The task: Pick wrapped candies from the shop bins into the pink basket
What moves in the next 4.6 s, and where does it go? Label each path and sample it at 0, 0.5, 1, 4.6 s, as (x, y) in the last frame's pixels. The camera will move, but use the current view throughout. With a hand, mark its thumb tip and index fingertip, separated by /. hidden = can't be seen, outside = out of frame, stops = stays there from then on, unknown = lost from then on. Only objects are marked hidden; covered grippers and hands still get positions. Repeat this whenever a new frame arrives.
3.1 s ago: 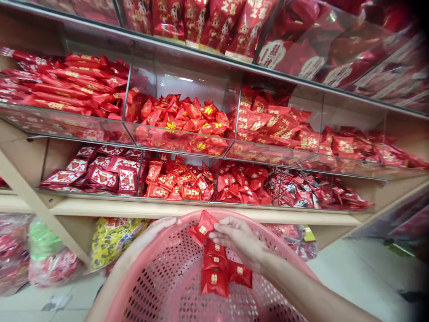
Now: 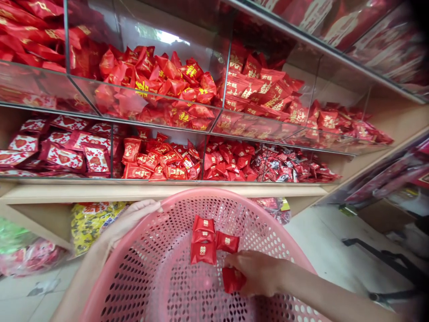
pink perforated plastic basket: (200, 266) (200, 270) (199, 268) (204, 251)
red candy with gold emblem: (233, 278) (229, 265) (221, 267) (230, 252)
left hand: (163, 206)/(160, 210) (164, 209)/(167, 207) (161, 204)/(167, 204) (163, 179)/(174, 177)
right hand: (249, 295)/(233, 282) (238, 275)/(227, 256) (226, 266)/(218, 256) (228, 223)/(236, 227)

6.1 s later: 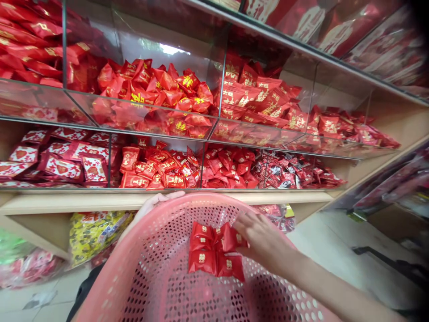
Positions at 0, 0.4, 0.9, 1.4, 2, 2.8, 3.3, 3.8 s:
pink perforated plastic basket: (200, 270) (200, 271) (204, 260) (204, 258) (205, 258) (203, 264) (203, 268) (203, 268)
red candy with gold emblem: (234, 238) (224, 251) stops
red candy with gold emblem: hidden hidden hidden hidden hidden (241, 172) (225, 220) (217, 223)
right hand: (236, 244)/(234, 234) (230, 263)/(228, 247) (239, 178)/(240, 173) (233, 178)/(233, 170) (230, 180)/(231, 166) (237, 185)/(234, 166) (219, 224)/(215, 218) (218, 224)/(215, 219)

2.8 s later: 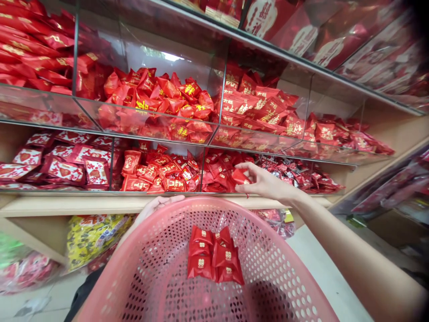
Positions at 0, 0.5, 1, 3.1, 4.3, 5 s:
red candy with gold emblem: (241, 177) (224, 225) (216, 227) (203, 253) hidden (204, 253)
red candy with gold emblem: hidden hidden hidden hidden (228, 205) (218, 224)
right hand: (237, 189)/(234, 171) (218, 228)/(215, 222) (218, 228)/(215, 223) (220, 200)/(221, 196) (241, 195)/(242, 198) (217, 215)/(215, 217)

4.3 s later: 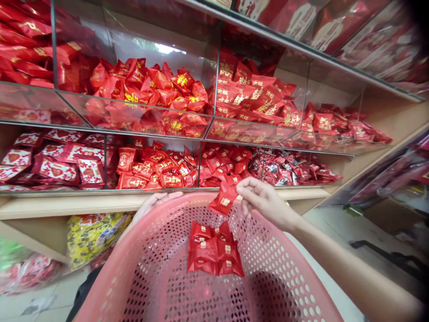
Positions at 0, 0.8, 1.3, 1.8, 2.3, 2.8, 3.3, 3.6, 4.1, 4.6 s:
pink perforated plastic basket: hidden (207, 267) (208, 267) (204, 270) (203, 267) (204, 266) (205, 258) (204, 255) (204, 257) (206, 262)
red candy with gold emblem: (225, 199) (217, 218) (193, 240) (164, 267) (177, 257) stops
red candy with gold emblem: hidden hidden hidden hidden hidden hidden hidden hidden (222, 177) (217, 187)
right hand: (239, 189)/(240, 191) (216, 209)/(214, 211) (187, 218)/(185, 223) (163, 253)/(163, 257) (187, 237)/(183, 240) (179, 278)/(176, 247) (180, 224)/(188, 212) (227, 177)/(234, 181) (219, 178)/(226, 183) (227, 194)/(228, 199)

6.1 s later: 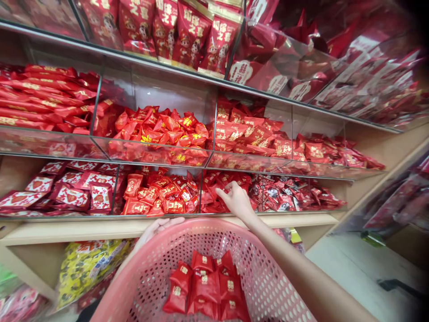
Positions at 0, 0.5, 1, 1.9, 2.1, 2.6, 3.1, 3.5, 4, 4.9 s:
pink perforated plastic basket: hidden hidden (206, 292) (205, 303) (206, 306) (206, 304) (206, 297) (208, 300) (207, 305) (205, 303)
red candy with gold emblem: hidden (220, 193) (225, 221) (218, 256) (223, 257) (224, 258) (223, 256) (224, 257) (223, 257) (225, 267)
right hand: (217, 188)/(224, 191) (217, 184)/(222, 188) (232, 222)/(227, 202) (217, 261)/(216, 247) (220, 262)/(220, 248) (226, 264)/(222, 249) (232, 215)/(230, 211) (240, 210)/(227, 199) (236, 206)/(231, 200) (209, 261)/(203, 248)

